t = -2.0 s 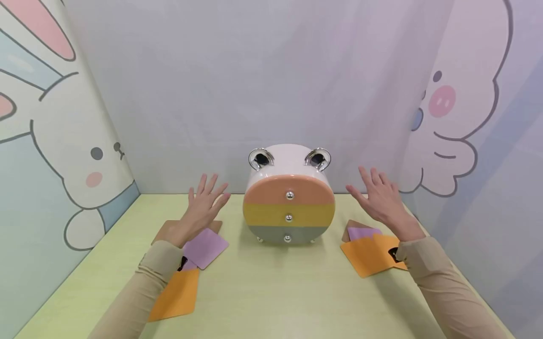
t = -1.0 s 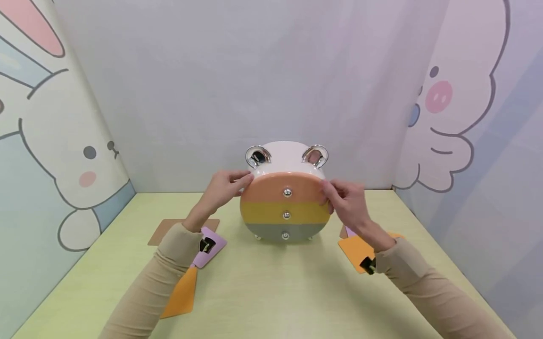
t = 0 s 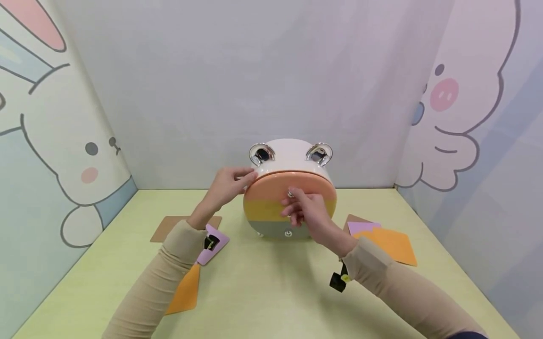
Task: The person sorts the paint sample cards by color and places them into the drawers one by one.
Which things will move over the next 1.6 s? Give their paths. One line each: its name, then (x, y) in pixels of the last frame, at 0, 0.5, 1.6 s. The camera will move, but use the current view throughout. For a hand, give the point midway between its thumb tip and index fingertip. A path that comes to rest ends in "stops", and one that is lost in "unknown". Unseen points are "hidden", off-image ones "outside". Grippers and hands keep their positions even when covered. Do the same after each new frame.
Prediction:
peach drawer with silver knob: (290, 187) (291, 194) (292, 210)
right hand: (286, 198) (288, 206) (289, 229)

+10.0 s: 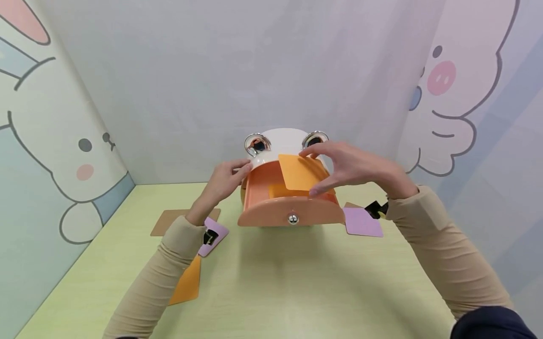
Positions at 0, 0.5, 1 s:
orange paint sample card: (303, 173) (302, 174) (297, 191)
right hand: (306, 177) (304, 177) (311, 162)

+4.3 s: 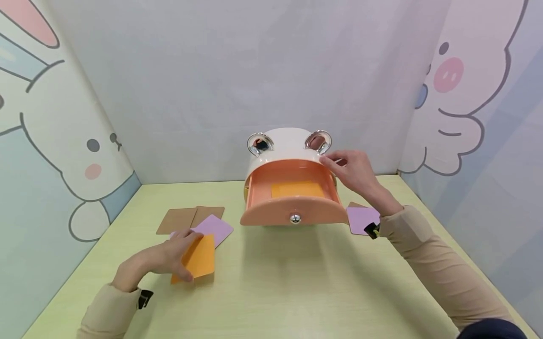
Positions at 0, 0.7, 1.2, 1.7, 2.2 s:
orange paint sample card: (194, 259) (210, 230) (218, 212) (222, 199) (238, 187)
left hand: (195, 261) (212, 232) (219, 215) (223, 205) (238, 194)

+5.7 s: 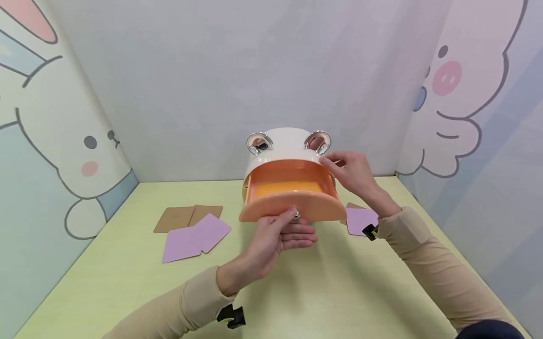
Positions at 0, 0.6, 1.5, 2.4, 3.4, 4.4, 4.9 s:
peach drawer with silver knob: (294, 204) (292, 201) (292, 190) (291, 181) (290, 173) stops
left hand: (304, 218) (302, 216) (302, 202) (299, 191) (297, 180) (296, 206) (298, 206)

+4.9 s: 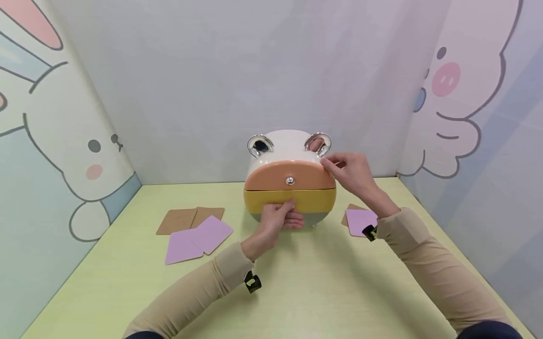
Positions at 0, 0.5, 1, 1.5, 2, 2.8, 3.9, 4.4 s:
yellow drawer with silver knob: (290, 202) (290, 205) (291, 211) (292, 217) (293, 224) (295, 230) stops
left hand: (298, 207) (298, 213) (298, 223) (300, 234) (301, 242) (305, 252) (215, 215) (211, 239)

